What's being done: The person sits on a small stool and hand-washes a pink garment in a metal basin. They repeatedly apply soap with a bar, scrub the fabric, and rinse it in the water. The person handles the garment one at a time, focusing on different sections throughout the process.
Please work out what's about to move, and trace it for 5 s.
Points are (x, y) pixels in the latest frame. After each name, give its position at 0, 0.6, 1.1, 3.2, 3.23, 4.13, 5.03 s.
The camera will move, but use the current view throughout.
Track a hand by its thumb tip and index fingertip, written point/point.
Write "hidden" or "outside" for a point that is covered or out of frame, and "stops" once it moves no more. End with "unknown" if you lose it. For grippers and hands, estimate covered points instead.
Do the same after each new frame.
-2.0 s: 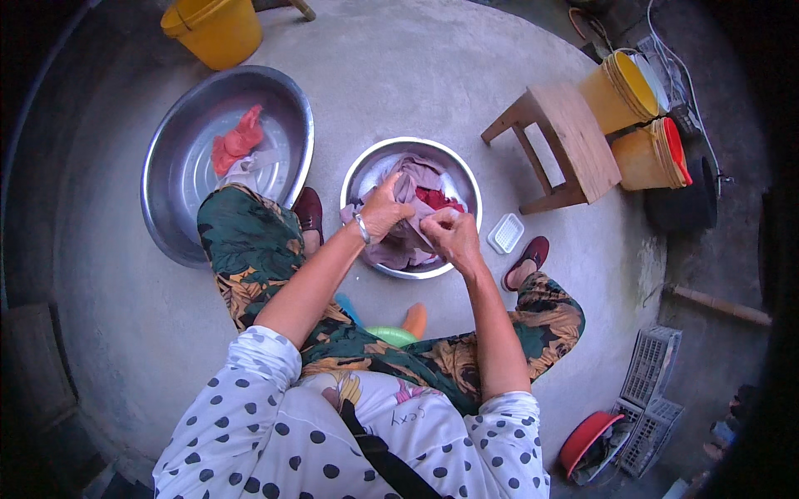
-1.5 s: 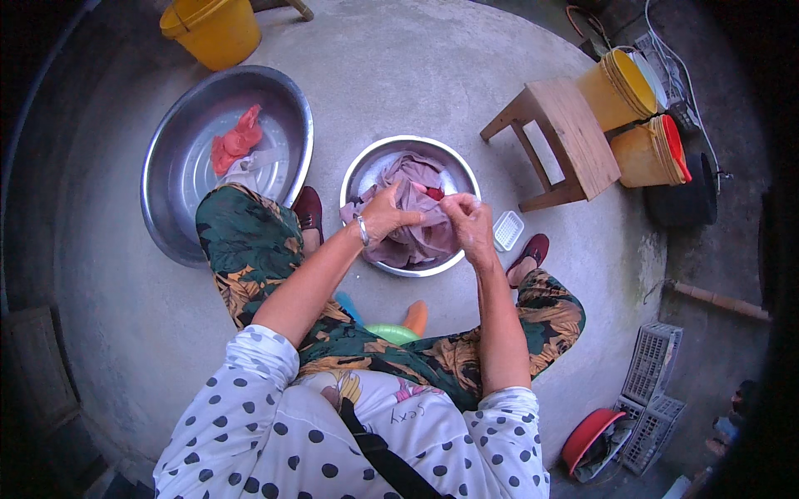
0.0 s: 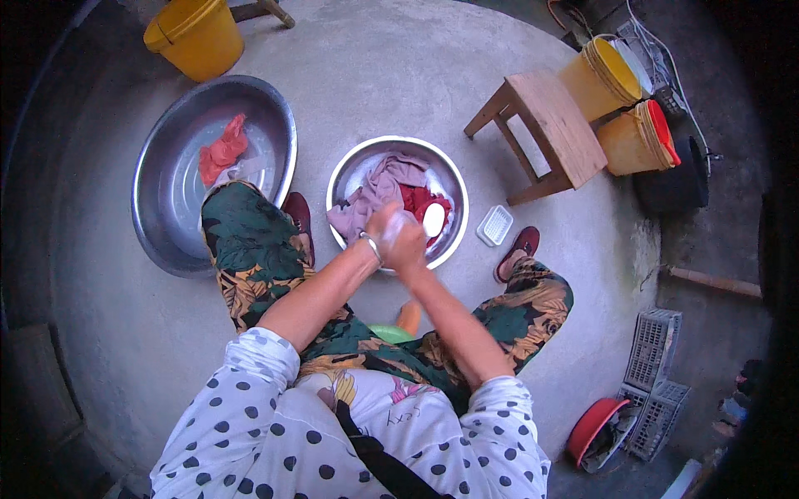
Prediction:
pink garment: (381, 200) (392, 205) (388, 208) (388, 208) (391, 208) (388, 206) (412, 211)
left hand: (401, 201)/(413, 211) (386, 182)/(404, 191) (410, 194)/(429, 213) (413, 188)/(426, 205) (414, 185)/(425, 204) (408, 193)/(417, 206) (409, 197)/(412, 189)
right hand: (416, 191)/(416, 209) (411, 194)/(412, 207) (422, 188)/(423, 202) (431, 186)/(432, 190) (433, 184)/(433, 185) (411, 201)/(417, 209) (461, 198)/(455, 183)

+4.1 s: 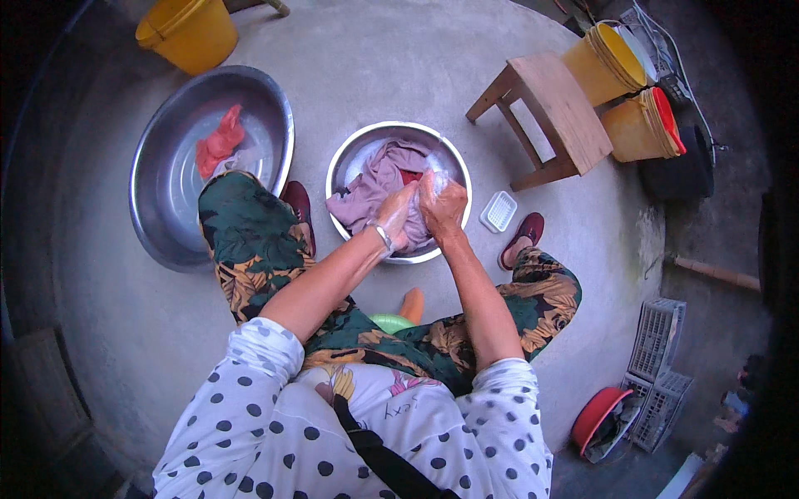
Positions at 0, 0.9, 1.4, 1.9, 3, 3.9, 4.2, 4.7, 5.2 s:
pink garment: (385, 193) (410, 198) (380, 190) (398, 205) (391, 201) (375, 189) (381, 189) (390, 202) (377, 184)
left hand: (405, 179)/(415, 193) (406, 183)/(409, 175) (395, 178)/(402, 195) (407, 192)/(395, 190) (386, 164)/(401, 175) (399, 199)/(410, 204) (402, 202)/(411, 204) (399, 185)/(394, 195) (392, 185)/(406, 187)
right hand: (409, 187)/(415, 195) (460, 182)/(454, 167) (390, 197)/(397, 202) (424, 210)/(425, 198) (401, 196)/(409, 190) (405, 187)/(410, 201) (390, 195)/(395, 210) (407, 210)/(416, 199) (395, 206)/(399, 202)

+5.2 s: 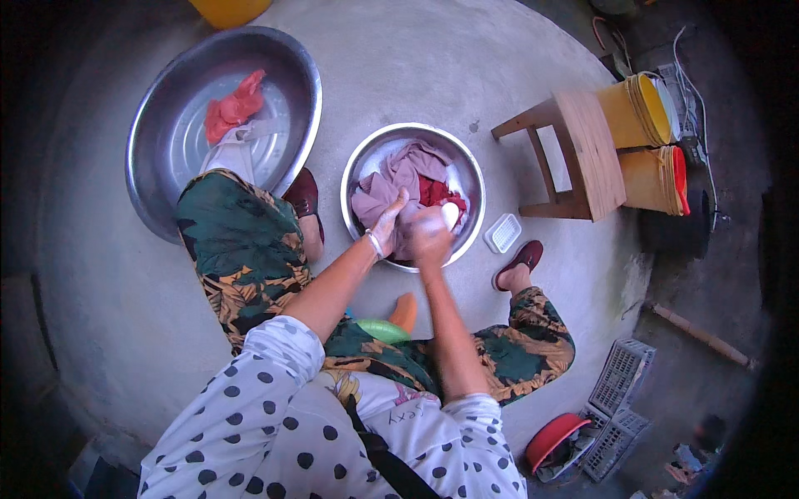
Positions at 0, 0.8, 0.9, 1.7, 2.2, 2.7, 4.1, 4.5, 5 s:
pink garment: (397, 193) (404, 208) (408, 202) (399, 197) (412, 207) (424, 211) (420, 207) (409, 195) (415, 204)
left hand: (413, 197)/(425, 201) (422, 200)/(408, 204) (407, 223)/(395, 207) (425, 207)/(434, 212) (422, 189)/(415, 196) (414, 207)/(407, 196) (404, 199)/(410, 199) (410, 208)/(417, 217) (416, 204)/(407, 197)
right hand: (413, 223)/(417, 219) (420, 235)/(429, 202) (432, 235)/(436, 204) (406, 211)/(414, 216) (427, 234)/(436, 211) (459, 208)/(456, 197) (452, 213)/(452, 198) (415, 202)/(417, 226) (425, 235)/(431, 215)

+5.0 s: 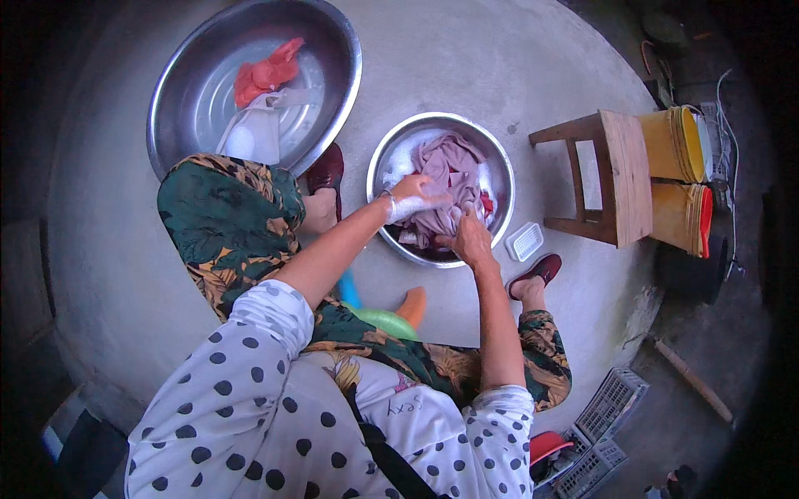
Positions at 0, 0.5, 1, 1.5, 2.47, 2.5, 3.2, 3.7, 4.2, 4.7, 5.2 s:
left hand: (444, 201)/(436, 192) (425, 183)/(434, 187) (429, 194)/(430, 204) (429, 205)/(424, 186) (439, 203)/(440, 207) (438, 201)/(437, 206) (423, 214)/(434, 199) (425, 191)/(427, 204) (447, 220)/(436, 213) (419, 192)/(426, 178) (431, 194)/(440, 209)
right hand: (448, 234)/(457, 214) (464, 218)/(467, 199) (427, 198)/(432, 215) (457, 224)/(466, 204) (454, 194)/(449, 214) (455, 193)/(451, 212) (452, 245)/(454, 220) (431, 198)/(437, 211) (458, 197)/(456, 212) (467, 208)/(469, 196) (440, 186)/(438, 209)

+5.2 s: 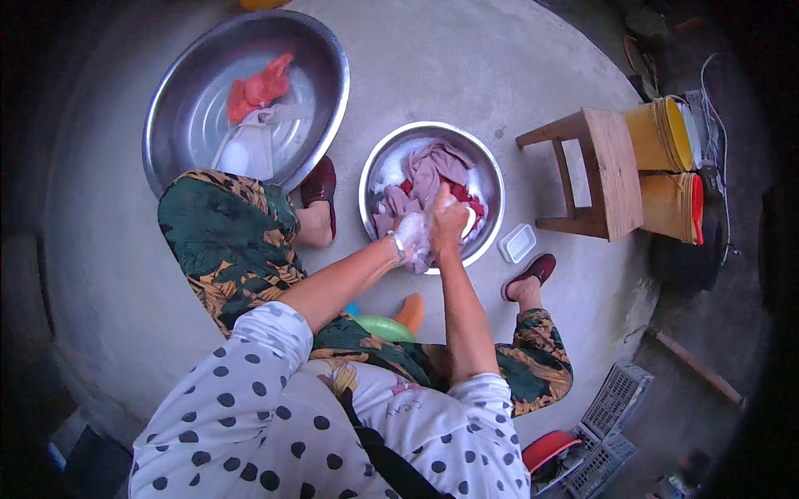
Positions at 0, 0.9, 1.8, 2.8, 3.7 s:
pink garment: (419, 202) (424, 210) (421, 220) (434, 204) (456, 210)
left hand: (422, 200)/(431, 215) (414, 205)/(423, 187) (438, 197)/(440, 219) (419, 195)/(427, 206) (474, 175)/(478, 173)
right hand: (430, 192)/(429, 215) (466, 214)/(472, 199) (462, 193)/(452, 206) (415, 203)/(415, 214) (456, 208)/(462, 198)

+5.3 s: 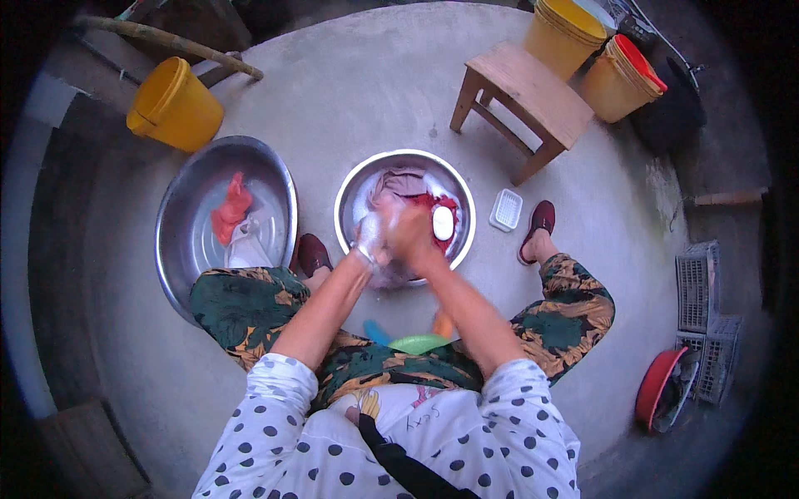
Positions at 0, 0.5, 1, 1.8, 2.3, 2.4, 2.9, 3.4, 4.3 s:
pink garment: (393, 210) (402, 232) (392, 221) (404, 222) (391, 217) (394, 218) (401, 220) (398, 225) (406, 218)
left hand: (380, 199)/(390, 213) (390, 206)/(399, 225) (390, 223)/(399, 228) (399, 210)/(404, 206) (378, 216)/(382, 230) (386, 215)/(397, 223) (395, 228)/(393, 214) (394, 207)/(406, 215) (382, 205)/(390, 205)
right hand: (383, 208)/(392, 222) (427, 193)/(421, 213) (397, 220)/(398, 233) (439, 179)/(439, 170) (395, 196)/(399, 209) (395, 200)/(402, 211) (433, 202)/(422, 182) (396, 199)/(401, 213) (437, 175)/(428, 164)

